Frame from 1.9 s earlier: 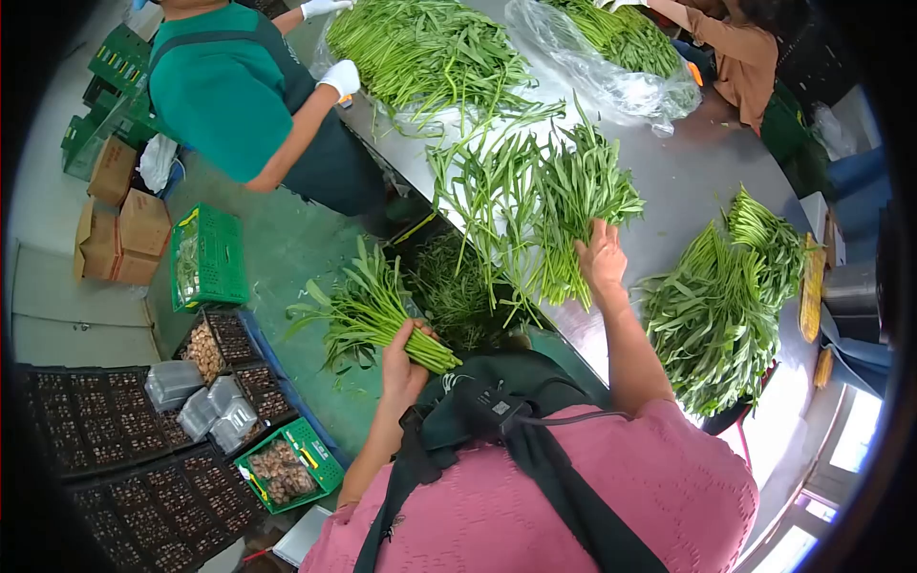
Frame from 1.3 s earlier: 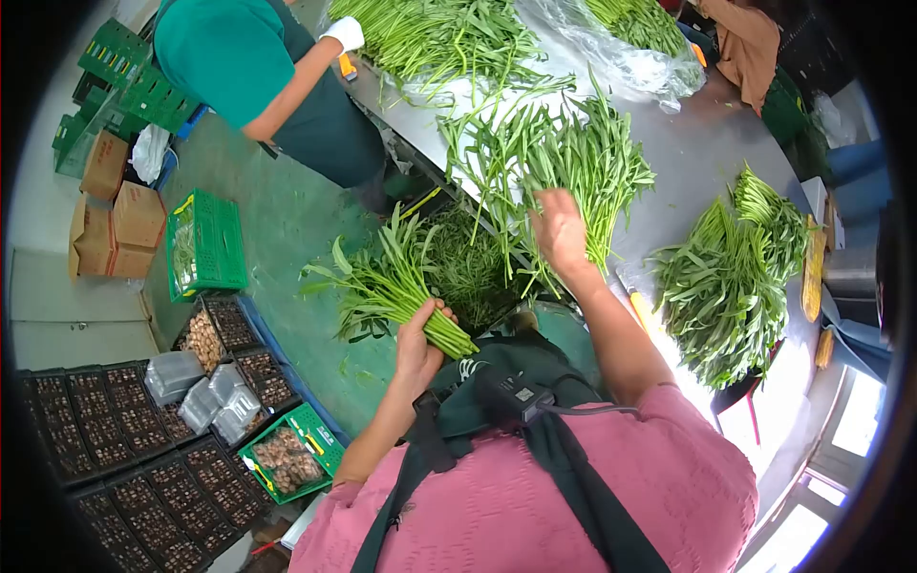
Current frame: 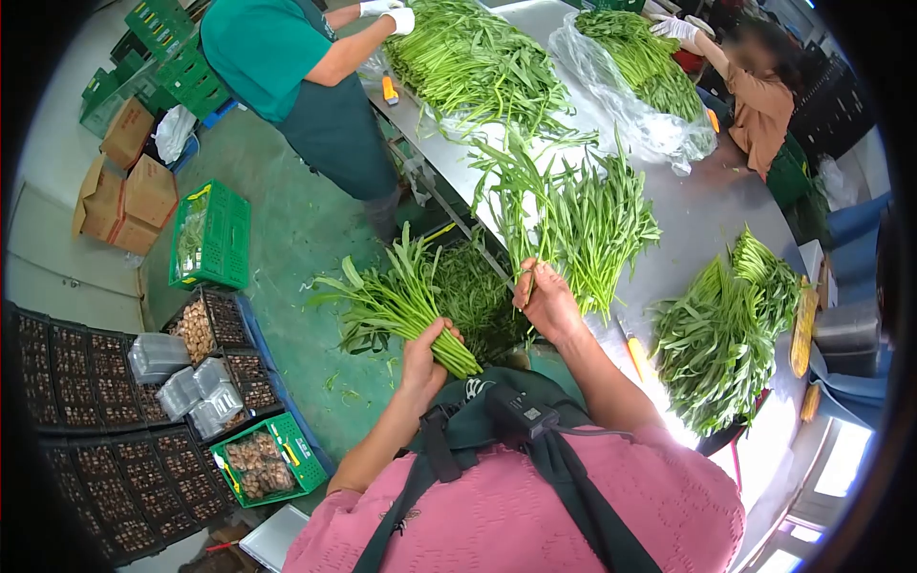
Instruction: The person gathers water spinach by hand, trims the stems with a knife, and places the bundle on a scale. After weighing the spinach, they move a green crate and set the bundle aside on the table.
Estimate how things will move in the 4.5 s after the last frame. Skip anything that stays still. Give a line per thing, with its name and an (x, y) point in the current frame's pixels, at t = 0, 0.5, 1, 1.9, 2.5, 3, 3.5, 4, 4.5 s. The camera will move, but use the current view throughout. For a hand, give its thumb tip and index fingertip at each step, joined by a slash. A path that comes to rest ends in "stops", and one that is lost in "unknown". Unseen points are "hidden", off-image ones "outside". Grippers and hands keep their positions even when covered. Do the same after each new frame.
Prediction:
bunch of water spinach: (403, 304) (400, 298) (390, 297) (407, 287) (415, 288) (414, 292) stops
right hand: (539, 264)/(526, 266) (512, 286)/(501, 298) (490, 298)/(483, 310) (579, 260)/(587, 258) (528, 292)/(526, 279) (587, 261)/(591, 261) (567, 255)/(577, 241) (553, 271)/(561, 272) (628, 245)/(622, 248)

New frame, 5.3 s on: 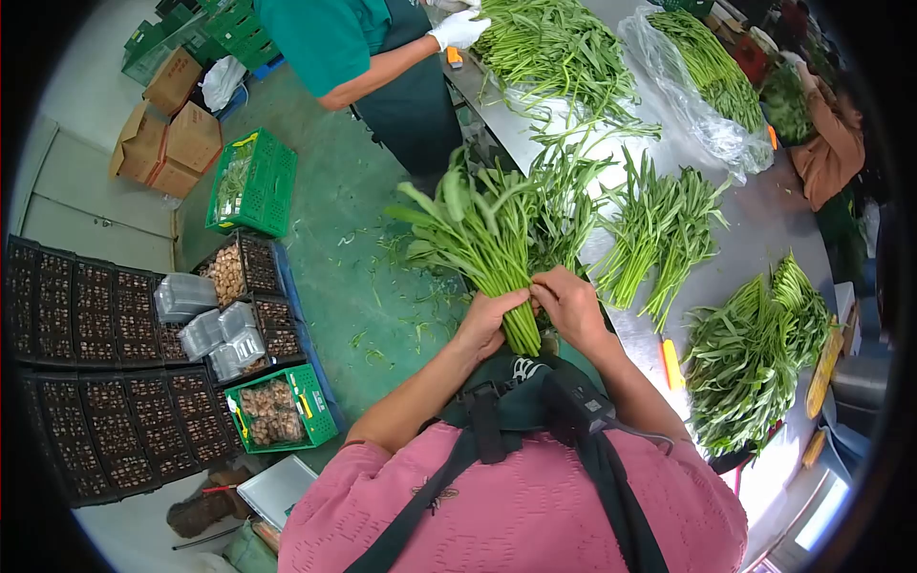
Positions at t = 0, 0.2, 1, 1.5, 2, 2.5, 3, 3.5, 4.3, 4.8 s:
bunch of water spinach: (481, 244) (476, 249) (470, 253) (461, 257) (466, 260) (464, 261) (464, 247) (469, 238) (419, 237) (432, 228)
left hand: (525, 291)/(529, 283) (518, 291)/(526, 279) (496, 290)/(502, 290) (493, 291)/(500, 291) (500, 296)/(506, 299) (499, 297)/(504, 297) (507, 283)/(512, 283) (515, 277)/(514, 265) (461, 265)/(463, 260) (475, 270)/(471, 258)
right hand: (538, 289)/(538, 282) (529, 304)/(531, 297) (663, 275)/(678, 275) (664, 267)/(661, 273) (642, 264)/(653, 268) (681, 246)/(677, 248) (622, 246)/(617, 247) (538, 295)/(537, 285) (541, 296)/(539, 293) (505, 308)/(510, 308)

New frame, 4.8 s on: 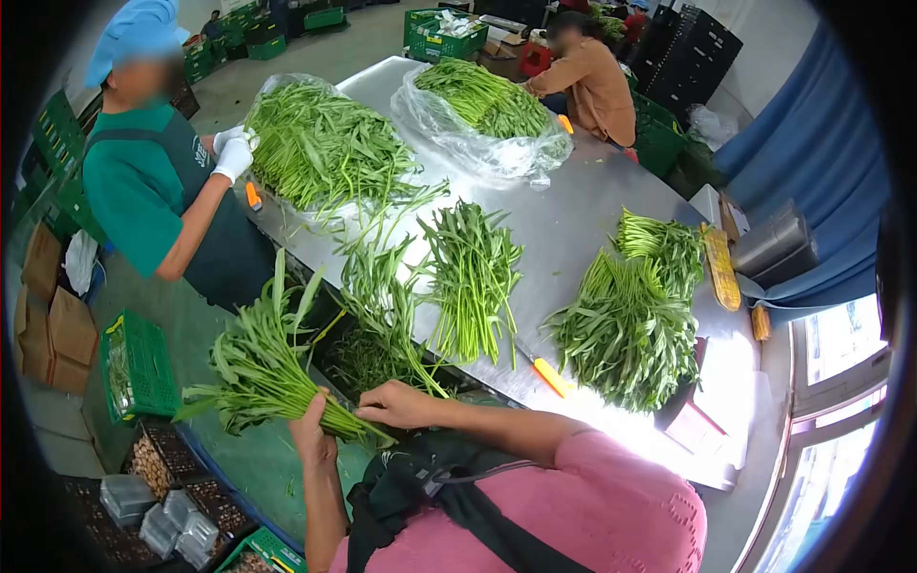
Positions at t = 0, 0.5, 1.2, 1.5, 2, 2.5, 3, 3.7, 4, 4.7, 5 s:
bunch of water spinach: (272, 375) (268, 380) (303, 380) (273, 399) (333, 383) (294, 393) (308, 390) (296, 377) (298, 367) (323, 368) (315, 375)
left hand: (321, 396)/(315, 387) (315, 390)/(312, 385) (339, 400)/(345, 392) (305, 400)/(311, 394) (363, 428)/(368, 417) (334, 407)/(332, 390) (341, 409)/(341, 397) (341, 397)/(347, 391) (345, 390)/(349, 380) stops
right hand: (360, 415)/(367, 412) (355, 414)/(355, 393) (364, 411)/(371, 405) (384, 429)/(384, 417) (400, 394)/(398, 387) (472, 307)/(486, 300) (481, 304)/(491, 301) (467, 297)/(468, 296) (433, 327)/(439, 332) (400, 396)/(404, 387) (389, 413)/(395, 399)

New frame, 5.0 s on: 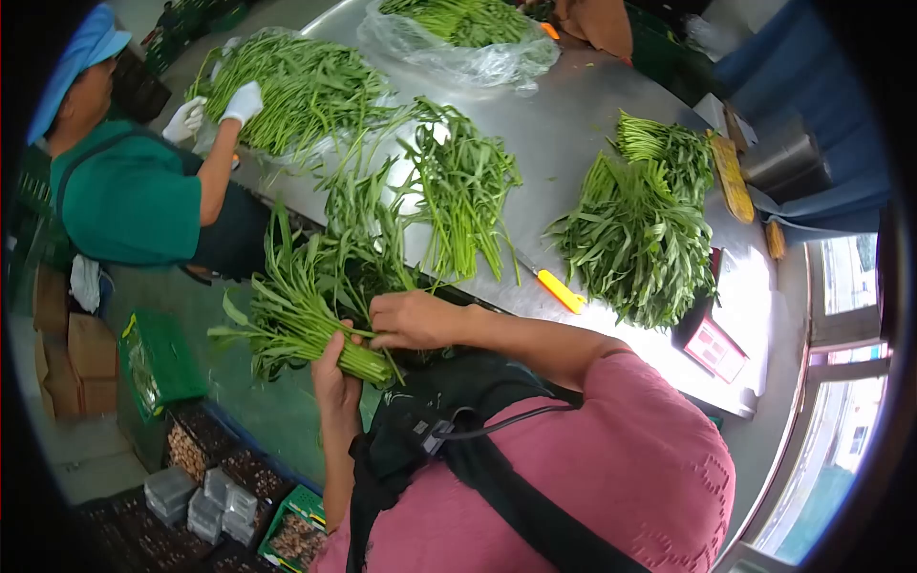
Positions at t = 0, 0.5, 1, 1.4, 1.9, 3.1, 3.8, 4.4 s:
bunch of water spinach: (304, 318) (258, 348) (268, 353) (266, 341) (289, 334) (290, 333) (303, 328) (287, 336)
left hand: (339, 334)/(340, 321) (306, 348)/(307, 339) (303, 352)/(306, 346) (307, 347)/(306, 336) (338, 345)/(342, 336) (337, 343)/(335, 334) (353, 335)/(351, 323) (331, 338)/(334, 334)
right hand: (381, 347)/(386, 331) (349, 323)/(348, 299) (354, 353)/(358, 352) (359, 351)/(366, 354) (354, 347)/(361, 343) (479, 180)/(483, 179) (358, 334)/(347, 328) (391, 369)/(398, 367)

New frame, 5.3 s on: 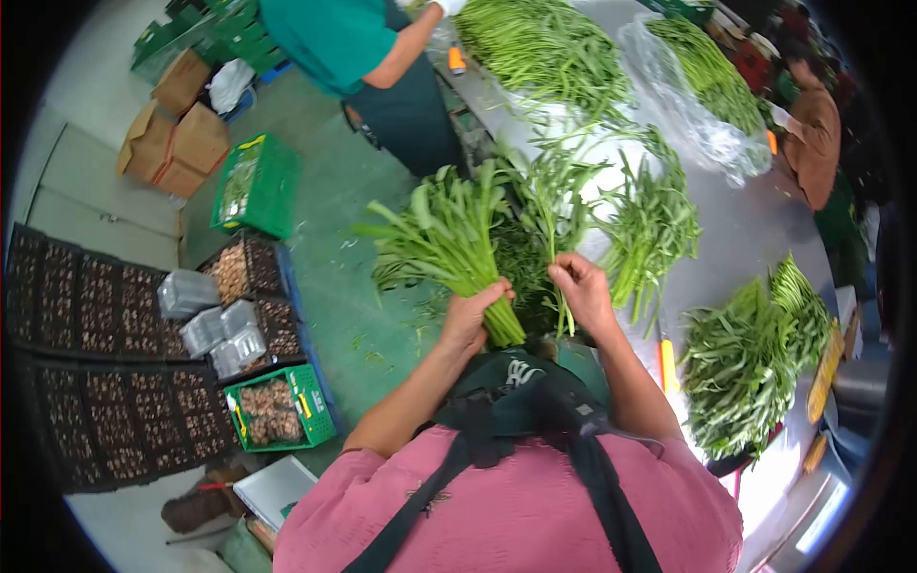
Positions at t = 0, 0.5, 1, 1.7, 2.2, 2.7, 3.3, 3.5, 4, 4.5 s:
bunch of water spinach: (453, 248) (468, 243) (476, 243) (461, 249) (451, 253) (449, 254) (448, 255) (450, 252) (461, 245) (463, 244)
loose water spinach stalks: (648, 226) (648, 226) (648, 226) (662, 208) (620, 217) stops
left hand: (499, 283)/(501, 280) (504, 297)/(514, 282) (509, 302)/(515, 298) unknown
right hand: (550, 270)/(552, 268) (511, 304)/(512, 309) (589, 271)/(594, 276) (646, 262)/(658, 237) (624, 272)/(627, 279) (645, 279)/(654, 281) (670, 264)/(682, 263) (667, 265)/(666, 257) (638, 271)/(640, 263) (680, 243)/(677, 226)

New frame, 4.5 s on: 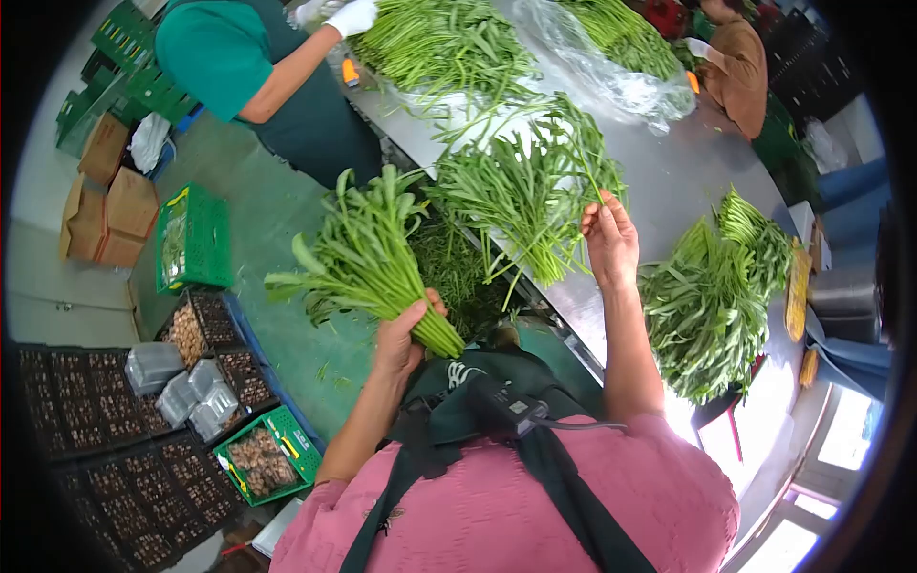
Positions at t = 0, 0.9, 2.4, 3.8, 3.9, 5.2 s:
bunch of water spinach: (375, 265) (388, 253) (359, 263) (365, 252) stops
left hand: (423, 302)/(430, 295) (441, 301)/(440, 284) (402, 302)/(410, 294) (426, 309)/(420, 294) stops
right hand: (604, 209)/(598, 192) (438, 284)/(441, 283) (450, 318)/(456, 309) (510, 269)/(507, 253) (508, 266)/(510, 252) (587, 219)/(588, 220)

